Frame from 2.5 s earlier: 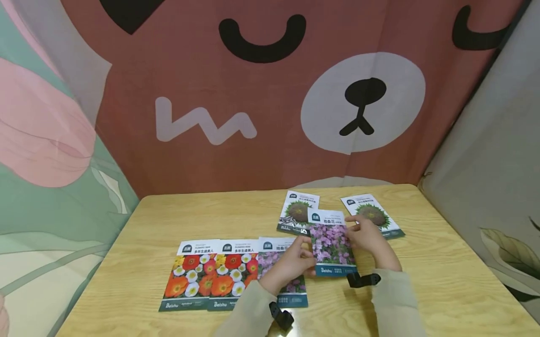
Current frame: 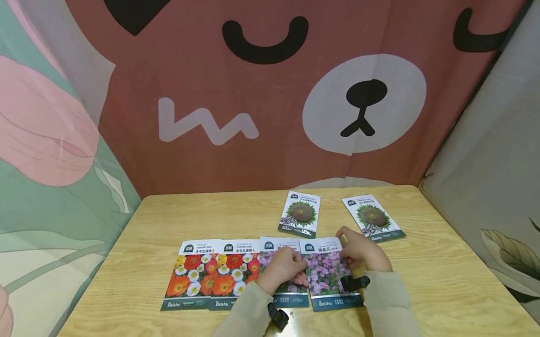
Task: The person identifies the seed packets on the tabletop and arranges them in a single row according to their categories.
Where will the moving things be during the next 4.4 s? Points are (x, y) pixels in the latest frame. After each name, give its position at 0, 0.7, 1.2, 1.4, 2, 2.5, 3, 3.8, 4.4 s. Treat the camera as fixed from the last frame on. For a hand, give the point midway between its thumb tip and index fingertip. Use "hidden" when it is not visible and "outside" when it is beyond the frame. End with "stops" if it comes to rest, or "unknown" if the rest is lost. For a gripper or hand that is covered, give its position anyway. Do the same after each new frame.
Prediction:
sunflower seed packet: (300, 214) (300, 214) (300, 214) (300, 214) (300, 214) (301, 214) (301, 215) (301, 210) (317, 216)
left hand: (310, 270) (309, 267) (308, 261) (306, 252) (295, 222) (285, 218) (286, 217) (286, 222) (301, 228)
right hand: (342, 248) (342, 248) (340, 244) (340, 241) (337, 225) (329, 215) (320, 214) (321, 213) (338, 216)

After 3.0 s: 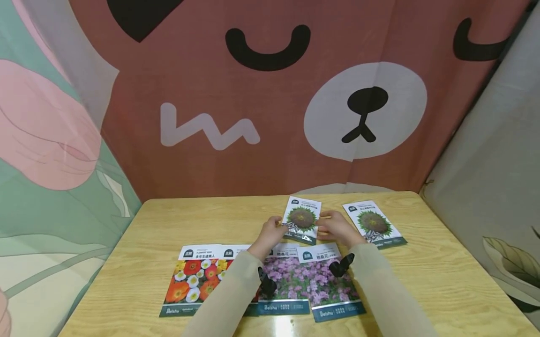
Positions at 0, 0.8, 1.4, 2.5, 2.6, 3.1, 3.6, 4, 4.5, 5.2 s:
sunflower seed packet: (301, 220) (301, 215) (317, 221) (358, 245) (359, 248) (366, 258) (370, 265) (370, 269) stops
left hand: (286, 222) (286, 227) (301, 234) (343, 260) (346, 263) (351, 273) (355, 278) (357, 282) (354, 280) (352, 279)
right hand: (320, 219) (322, 218) (339, 222) (378, 243) (380, 245) (388, 255) (392, 264) (391, 266) stops

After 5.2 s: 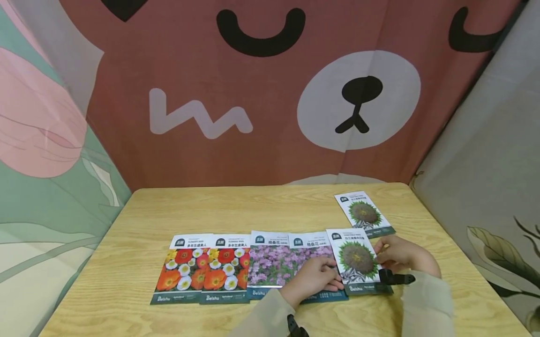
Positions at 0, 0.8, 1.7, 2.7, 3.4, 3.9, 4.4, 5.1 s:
sunflower seed packet: (364, 213) (364, 213) (364, 213) (364, 213) (363, 215) (361, 214) (361, 214) (364, 193)
left hand: (341, 268) (341, 269) (339, 256) (338, 216) (341, 212) (342, 220) (350, 218) (351, 216)
right hand: (379, 258) (378, 256) (381, 246) unknown

